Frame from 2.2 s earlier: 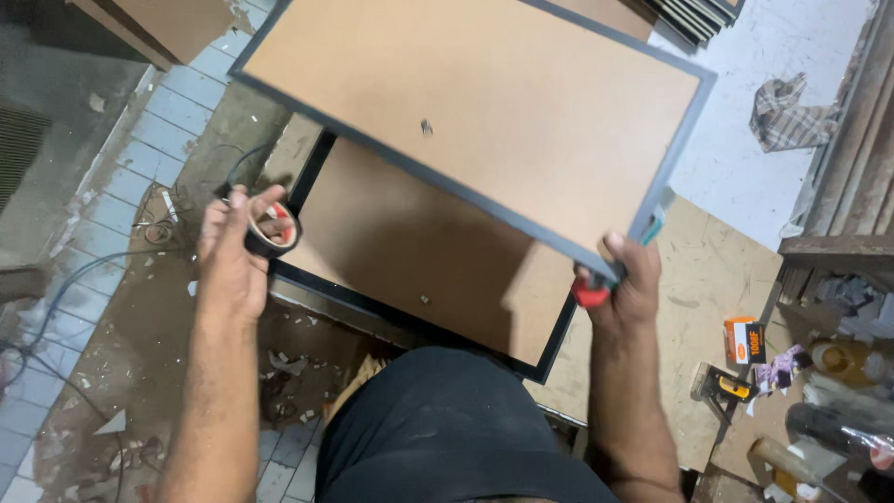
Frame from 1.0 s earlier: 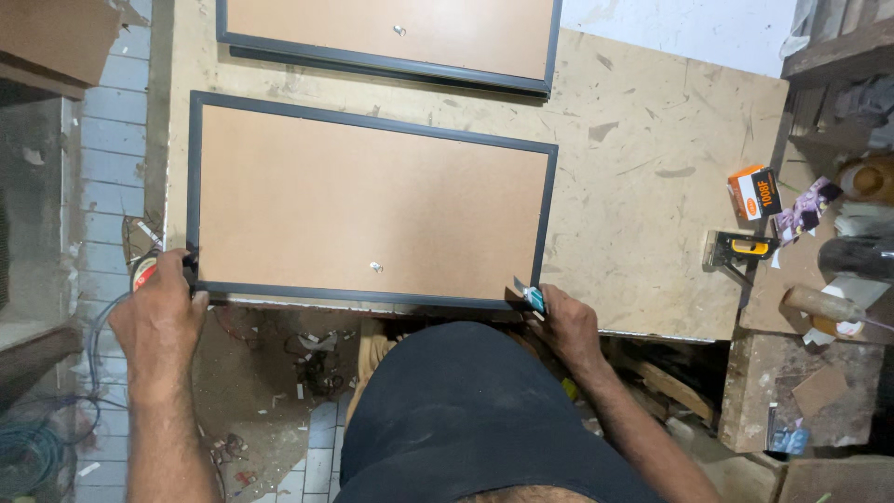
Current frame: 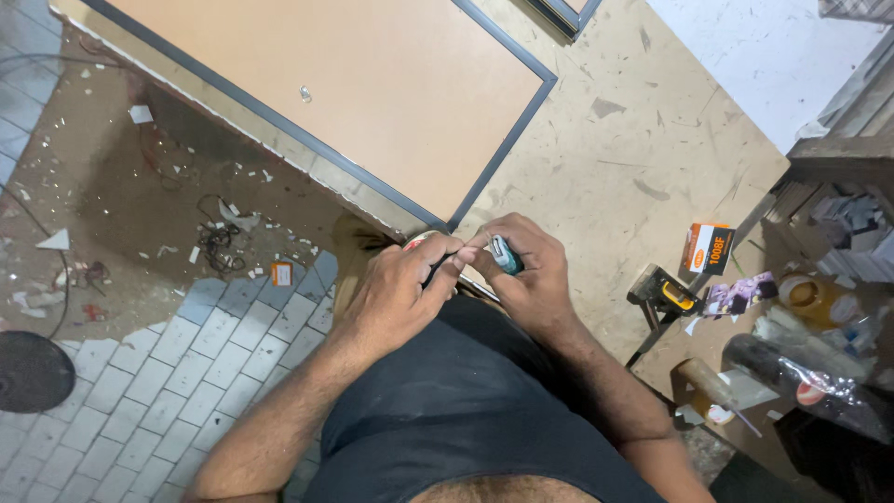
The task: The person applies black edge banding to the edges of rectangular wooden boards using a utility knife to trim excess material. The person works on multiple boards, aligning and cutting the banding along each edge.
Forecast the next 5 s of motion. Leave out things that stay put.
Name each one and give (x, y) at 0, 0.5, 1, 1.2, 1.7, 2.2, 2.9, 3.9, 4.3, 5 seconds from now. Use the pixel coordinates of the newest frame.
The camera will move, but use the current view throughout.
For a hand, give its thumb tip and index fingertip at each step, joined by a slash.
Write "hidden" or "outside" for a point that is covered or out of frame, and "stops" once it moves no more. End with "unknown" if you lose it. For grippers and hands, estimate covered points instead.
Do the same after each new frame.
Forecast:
roll of black tape: (426, 260) (418, 265) (421, 252) (420, 250) (419, 248) (420, 244) (415, 244) (291, 153) (126, 16) (117, 29)
teal and red utility knife: (503, 254) (595, 98) (571, 75) (573, 71) (575, 83) (478, 214) (468, 220) (451, 237) (442, 256) (461, 259)
left hand: (465, 257)/(465, 248) (443, 251)/(433, 239) (443, 235)/(443, 241) (441, 232)/(440, 238) (440, 231)/(432, 243) (440, 227)/(435, 236) (440, 224)/(435, 234) (304, 169)/(319, 158) (161, 50)/(154, 43) (178, 44)/(169, 37)
right hand: (466, 253)/(475, 243) (566, 96)/(577, 96) (545, 76)/(556, 74) (548, 77)/(568, 60) (540, 85)/(572, 96) (462, 226)/(482, 224) (451, 231)/(477, 226) (427, 215)/(427, 219) (440, 231)/(448, 235) (445, 226)/(472, 240)

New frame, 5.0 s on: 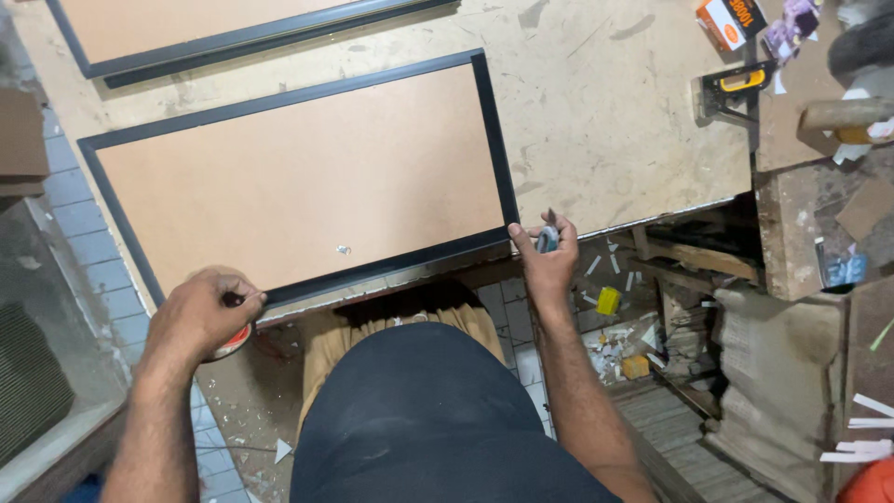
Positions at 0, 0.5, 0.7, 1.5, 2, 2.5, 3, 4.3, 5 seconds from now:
black-framed rectangular board: (307, 184) (308, 184) (305, 183) (325, 190) stops
roll of black tape: (228, 328) (233, 326) (233, 308) (121, 335) (124, 333) (125, 332) (118, 336) (199, 229) (115, 119)
teal and red utility knife: (548, 238) (467, 279) (430, 288) (394, 298) (174, 378) (168, 351) (168, 347) (307, 221) (495, 62)
left hand: (260, 300)/(250, 300) (262, 300)/(248, 304) (255, 306)/(243, 307) (143, 338)/(156, 333) (145, 336)/(159, 331) (149, 332)/(160, 326) (140, 335)/(151, 329) (218, 228)/(234, 216) (156, 122)/(148, 119)
right hand: (513, 228)/(540, 216) (484, 270)/(481, 228) (445, 280)/(439, 238) (395, 288)/(391, 236) (216, 342)/(173, 315) (152, 355)/(179, 354) (156, 354)/(185, 358) (277, 208)/(286, 213) (471, 47)/(483, 48)

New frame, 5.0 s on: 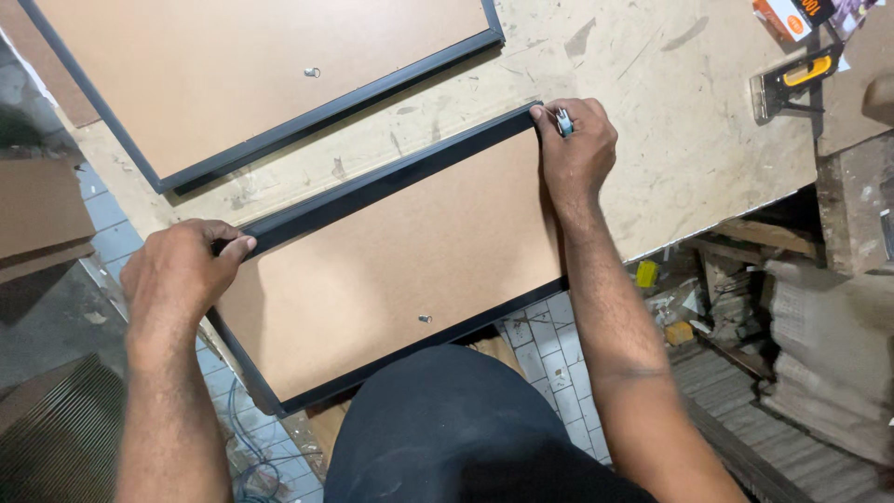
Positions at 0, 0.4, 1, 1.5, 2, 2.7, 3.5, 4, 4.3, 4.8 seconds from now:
roll of black tape: (217, 249) (219, 245) (140, 300) (130, 290) (136, 284) (137, 283) (146, 281) (116, 296) (95, 393) (199, 445)
teal and red utility knife: (563, 123) (575, 111) (509, 176) (505, 178) (495, 181) (176, 342) (166, 295) (185, 246) (180, 252) (213, 366)
left hand: (252, 244)/(241, 238) (253, 241)/(237, 237) (162, 284)/(166, 256) (163, 284)/(167, 279) (161, 280)/(169, 273) (163, 279)/(178, 273) (164, 275)/(174, 275) (124, 292)/(136, 283) (101, 381)/(106, 367) (201, 432)/(194, 421)
right hand: (537, 110)/(549, 110) (537, 108)/(575, 86) (458, 188)/(520, 113) (454, 186)/(514, 112) (444, 186)/(497, 110) (137, 363)/(151, 280) (157, 304)/(191, 307) (152, 273)/(210, 256) (154, 291)/(207, 261) (202, 397)/(201, 376)

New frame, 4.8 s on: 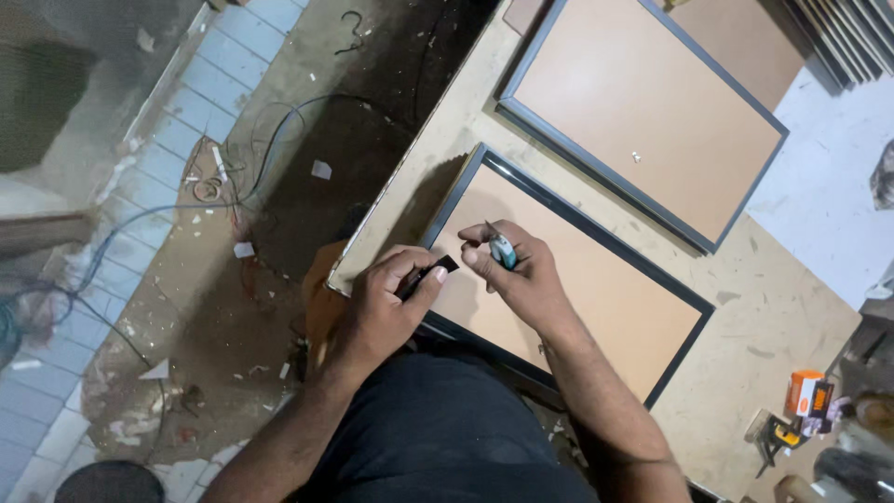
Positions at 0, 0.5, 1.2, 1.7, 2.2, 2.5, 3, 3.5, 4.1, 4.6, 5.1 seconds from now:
black-framed rectangular board: (645, 109) (645, 109) (645, 109) (645, 109) (645, 109) (645, 109) (645, 109) (645, 109) (645, 109) (648, 100) (678, 103)
roll of black tape: (415, 281) (378, 334) (372, 332) (373, 329) (372, 321) (374, 316) (372, 316) (339, 338) hidden hidden (379, 417)
teal and red utility knife: (501, 250) (541, 182) (512, 153) (521, 142) (454, 228) (419, 294) (408, 316) (443, 334) (740, 327) (779, 233) (812, 259)
left hand: (436, 276)/(433, 262) (401, 324)/(394, 309) (393, 314)/(394, 317) (393, 309)/(393, 314) (393, 309)/(385, 317) (391, 309)/(387, 313) (390, 310)/(388, 307) (364, 338)/(361, 325) (337, 390)/(330, 364) (386, 421)/(365, 397) (397, 418)/(369, 396)
right hand: (467, 257)/(466, 242) (504, 186)/(516, 194) (479, 159)/(497, 151) (484, 155)/(512, 147) (431, 237)/(465, 228) (404, 306)/(418, 287) (411, 330)/(433, 318) (430, 342)/(452, 333) (724, 313)/(733, 308) (745, 219)/(754, 243) (793, 227)/(785, 238)

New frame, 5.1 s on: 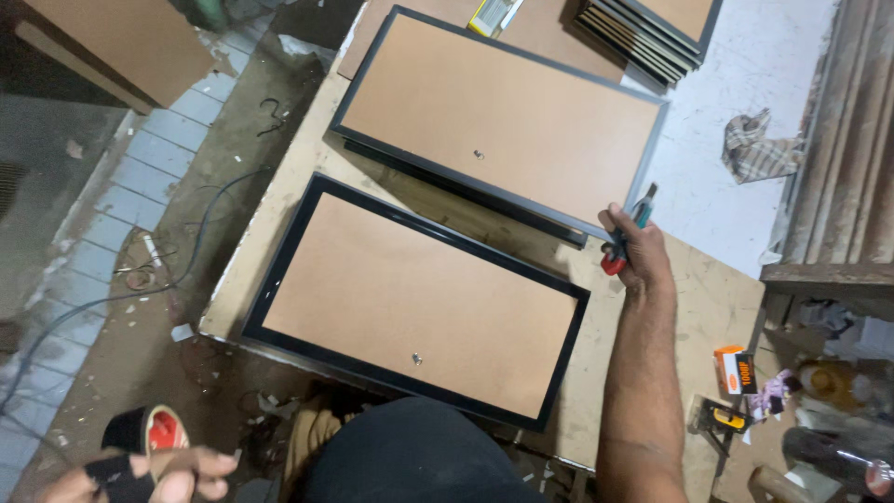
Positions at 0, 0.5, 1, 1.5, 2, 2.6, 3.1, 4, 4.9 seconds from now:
black-framed rectangular board: (500, 119) (496, 164) (428, 301) (421, 310) (520, 375) stops
roll of black tape: (145, 433) (190, 319) (203, 299) (221, 323) (343, 401) outside (549, 490) (542, 468) (533, 454)
teal and red utility knife: (631, 226) (641, 329) (576, 427) (542, 433) (607, 454) (656, 486) (646, 324) (613, 300) (573, 418)
left hand: (166, 431)/(140, 413) (187, 292)/(171, 276) (248, 306)/(222, 274) (247, 357)/(241, 313) (371, 406)/(359, 384) outside/(611, 496) (566, 474)/(552, 466) (556, 448)/(546, 450) (547, 438)/(538, 447)
right hand: (604, 201)/(609, 213) (631, 311)/(636, 297) (564, 413)/(567, 400) (525, 440)/(549, 440) (589, 446)/(596, 425) (623, 497)/(626, 488) (620, 325)/(628, 325) (588, 302)/(605, 302) (555, 434)/(561, 420)

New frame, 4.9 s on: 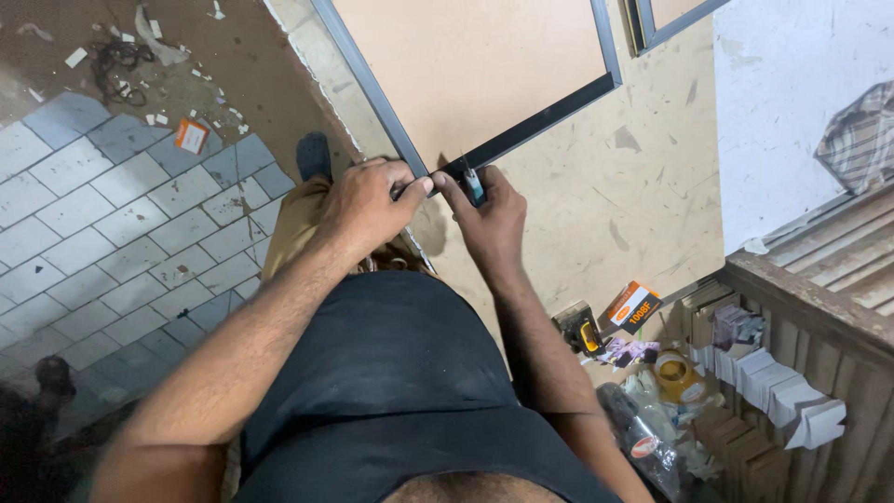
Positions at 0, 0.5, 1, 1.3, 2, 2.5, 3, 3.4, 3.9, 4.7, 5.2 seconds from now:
black-framed rectangular board: (475, 59) (475, 59) (475, 59) (475, 59) (475, 59) (475, 59) (475, 59) outside outside outside outside
roll of black tape: (398, 190) (397, 189) (392, 189) (381, 179) outside outside outside outside outside outside outside
teal and red utility knife: (474, 186) (449, 205) (474, 174) (472, 183) (390, 261) (419, 212) (430, 226) (326, 116) (296, 61) (279, 4) outside
left hand: (427, 184)/(409, 191) (424, 181)/(411, 188) (424, 183)/(408, 185) (419, 187)/(416, 177) outside outside outside outside outside outside outside
right hand: (440, 184)/(458, 183) (440, 219)/(463, 220) (432, 174)/(462, 183) (445, 173)/(458, 173) (399, 216)/(393, 220) (428, 181)/(434, 192) (433, 200)/(449, 224) (335, 162)/(404, 124) (318, 67)/(387, 35) (297, 21)/outside outside

